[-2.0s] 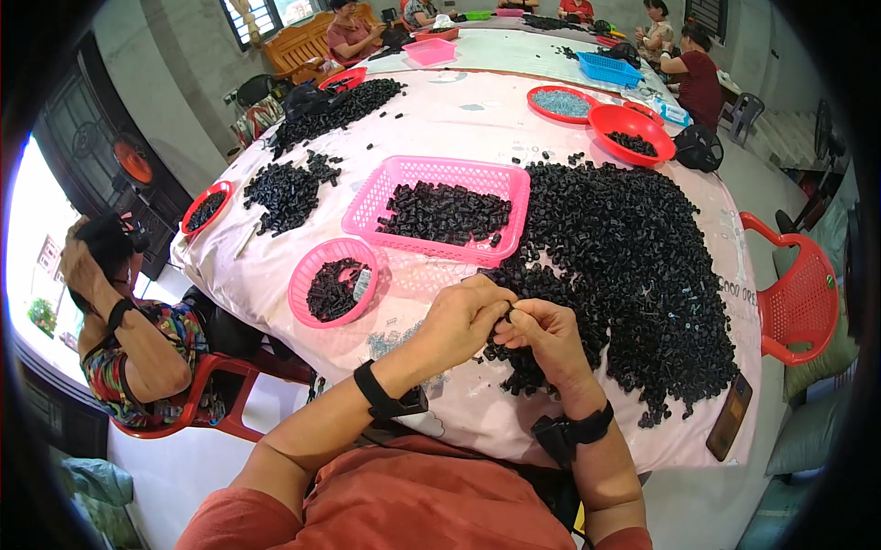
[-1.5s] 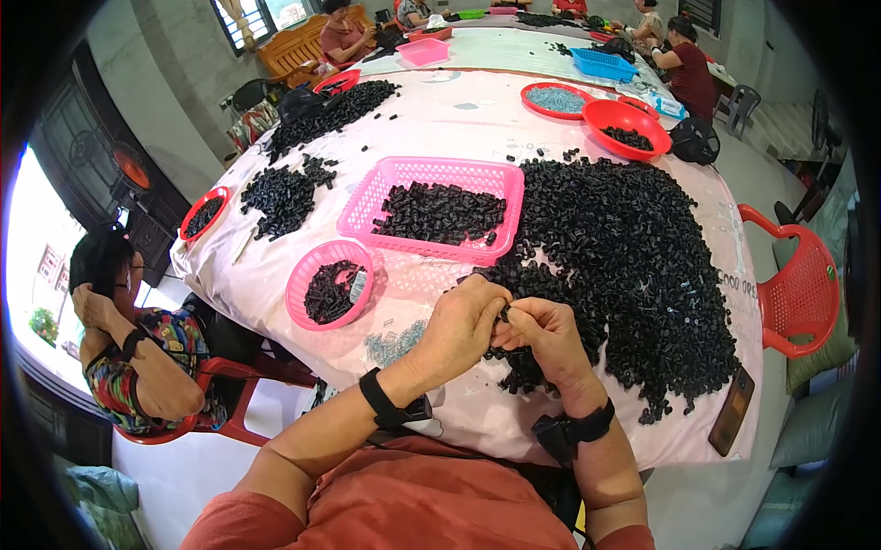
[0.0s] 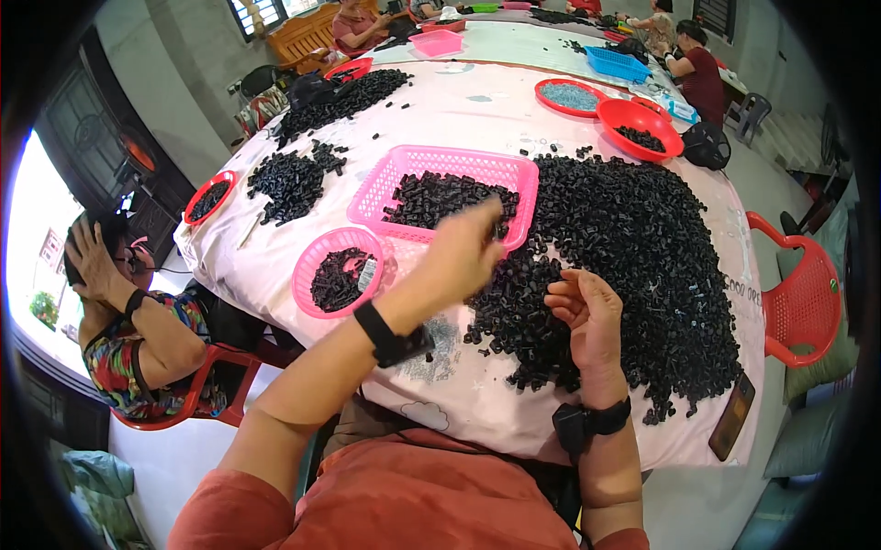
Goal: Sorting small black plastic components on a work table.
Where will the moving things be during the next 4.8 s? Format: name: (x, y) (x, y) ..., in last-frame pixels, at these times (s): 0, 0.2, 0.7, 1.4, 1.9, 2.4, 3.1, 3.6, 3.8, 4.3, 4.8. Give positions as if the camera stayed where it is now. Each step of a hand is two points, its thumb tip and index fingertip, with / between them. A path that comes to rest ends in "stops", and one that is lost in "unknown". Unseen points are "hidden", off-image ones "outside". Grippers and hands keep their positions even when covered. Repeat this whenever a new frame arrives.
small black plastic component: hidden hidden hidden (474, 338) (475, 328) (502, 317) (526, 301) (517, 307) (512, 303) (511, 305) (508, 313)
left hand: (504, 245)/(503, 208) (462, 261)/(465, 238) (456, 323)/(462, 313) (461, 333)/(474, 327) (470, 336)/(477, 324) (495, 325)/(493, 319) (467, 337)/(468, 328) (499, 305)/(513, 298) (507, 295)/(516, 294) (503, 297)/(507, 298) (485, 312)/(485, 305)
right hand: (586, 274)/(565, 273) (582, 274)/(563, 273) (568, 280)/(552, 280) (557, 285)/(544, 282) (532, 301)/(524, 295) (506, 323)/(504, 309) (533, 300)/(526, 288) (518, 313)/(518, 291) (516, 315)/(515, 294) (516, 314)/(514, 293) (512, 318)/(509, 301)

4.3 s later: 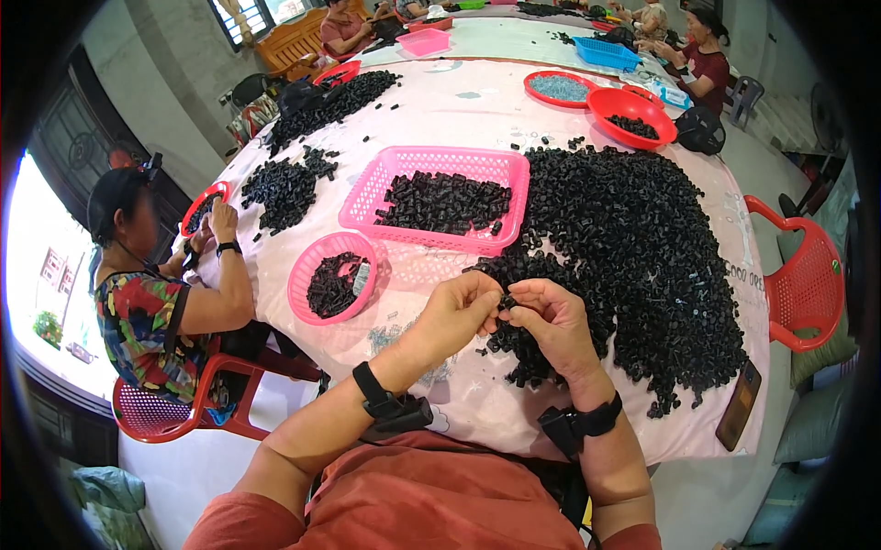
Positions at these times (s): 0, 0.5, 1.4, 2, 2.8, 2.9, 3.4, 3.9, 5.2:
small black plastic component: (507, 302) (504, 310) (502, 313) (498, 322) (497, 314) (499, 313) (505, 306) stops
left hand: (498, 294)/(503, 295) (481, 310)/(482, 303) (472, 324)/(476, 322) (494, 318)/(495, 311) (492, 312)/(489, 310) (495, 313)/(491, 312) (500, 308)/(493, 301) (507, 326)/(517, 289) (501, 302)/(493, 306)
right hand: (513, 311)/(510, 290) (509, 315)/(505, 299) (508, 316)/(503, 301) (503, 321)/(498, 319) (500, 326)/(495, 309) (499, 327)/(494, 309) (507, 318)/(503, 295) (514, 309)/(512, 288) (507, 315)/(504, 296)

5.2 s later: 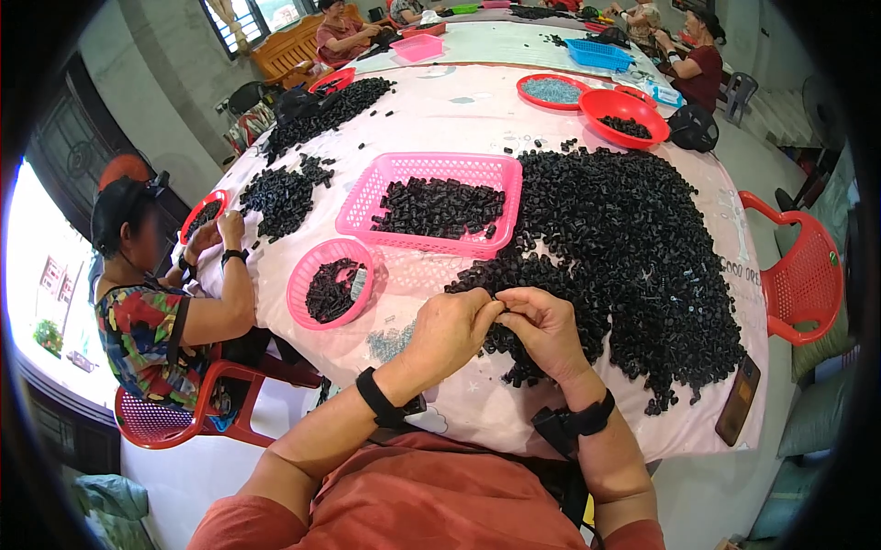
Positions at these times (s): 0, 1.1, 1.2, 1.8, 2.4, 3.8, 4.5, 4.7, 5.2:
small black plastic component: (501, 307) (497, 305) (497, 305) (500, 311) (505, 312) (518, 299) (478, 234) hidden hidden
left hand: (495, 305)/(488, 309) (487, 306)/(493, 296) (486, 307)/(490, 299) (494, 311)/(504, 303) (511, 328)/(507, 296) (526, 314)/(520, 292) (482, 245)/(478, 224) (449, 224)/(442, 203) (463, 329)/(461, 315)
right hand: (502, 317)/(498, 298) (505, 313)/(499, 300) (504, 313)/(498, 301) (504, 310)/(498, 304) (511, 302)/(502, 305) (529, 291)/(512, 306) (547, 278)/(518, 293) (555, 275)/(526, 284) (558, 275)/(530, 281)

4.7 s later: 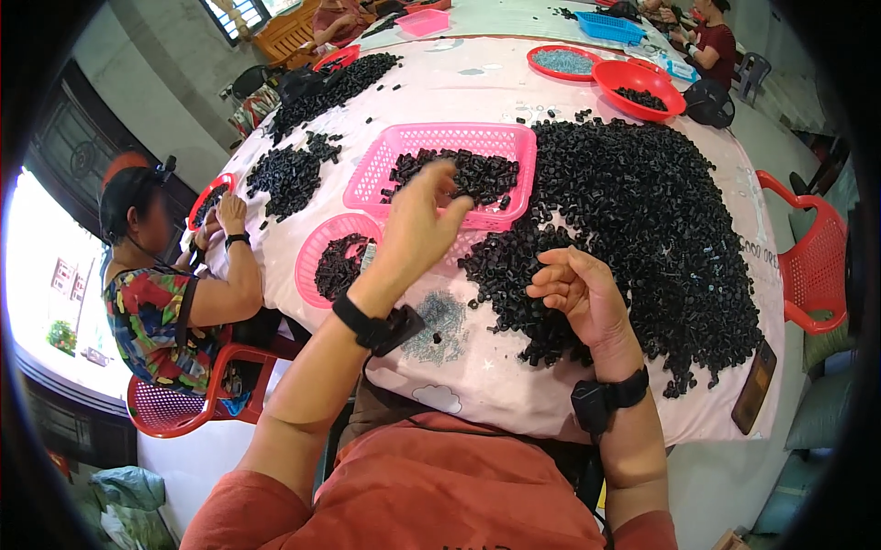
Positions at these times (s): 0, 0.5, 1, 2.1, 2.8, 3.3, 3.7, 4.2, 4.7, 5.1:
small black plastic component: hidden hidden (511, 307) (535, 276) (543, 260) (529, 277) (522, 281) (536, 274) stops
left hand: (462, 194)/(454, 173) (478, 305)/(475, 290) (513, 314)/(514, 301) (503, 303)/(506, 299) (518, 357)/(514, 347) (506, 305)/(506, 300) (511, 272)/(513, 267) (514, 274)/(517, 269) (520, 269)/(523, 267) (520, 270)/(521, 266)
right hand: (574, 247)/(544, 257) (577, 247)/(548, 254) (585, 243)/(558, 246) (539, 268)/(541, 264) (549, 259)/(545, 256) (536, 272)/(530, 265) (525, 285)/(519, 277) (541, 269)/(535, 261) (537, 274)/(532, 270) (533, 275)/(526, 269)

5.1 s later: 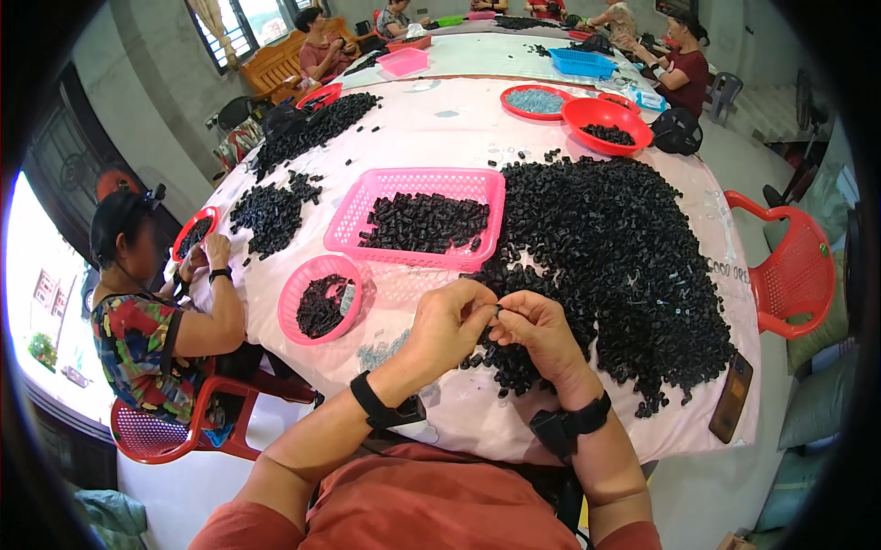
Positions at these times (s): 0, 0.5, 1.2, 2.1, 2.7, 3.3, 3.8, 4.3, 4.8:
small black plastic component: (498, 308) (502, 311) (515, 295) (512, 296) (510, 302) (511, 302) (500, 310) stops
left hand: (489, 307)/(490, 304) (494, 311)/(497, 304) (463, 340)/(473, 330) (453, 324)/(459, 317) (461, 330)/(466, 322) (460, 333)/(467, 324) (490, 308)/(495, 298) (485, 308)/(491, 296) (481, 300)/(487, 290)
right hand: (502, 312)/(495, 306) (505, 309)/(500, 304) (518, 299)/(511, 289) (516, 298)/(508, 291) (516, 300)/(508, 295) (515, 300)/(508, 297) (505, 309)/(497, 308) stops

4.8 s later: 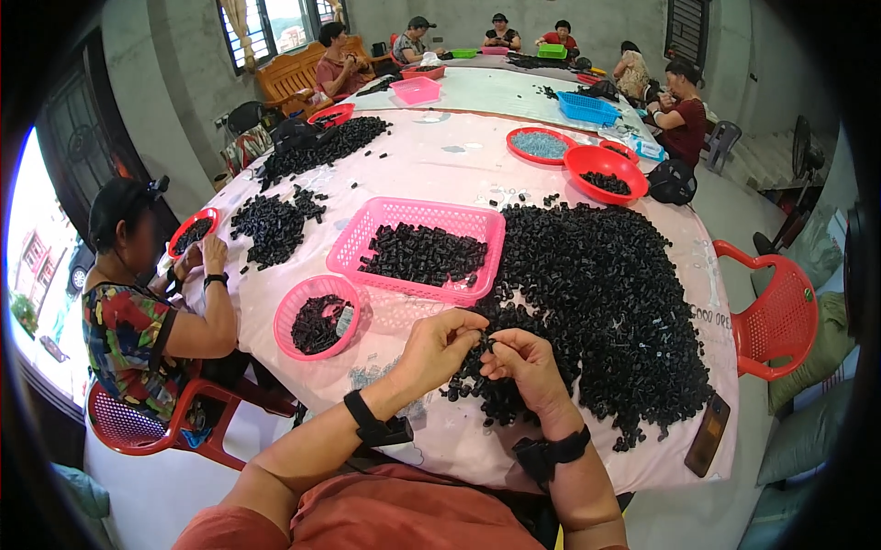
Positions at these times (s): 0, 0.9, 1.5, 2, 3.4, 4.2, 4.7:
left hand: (475, 333)/(481, 324) (459, 344)/(463, 334) (452, 369)/(455, 364) (471, 360)/(467, 358) (480, 339)/(488, 332) (477, 339)/(490, 328) (481, 346)/(499, 338)

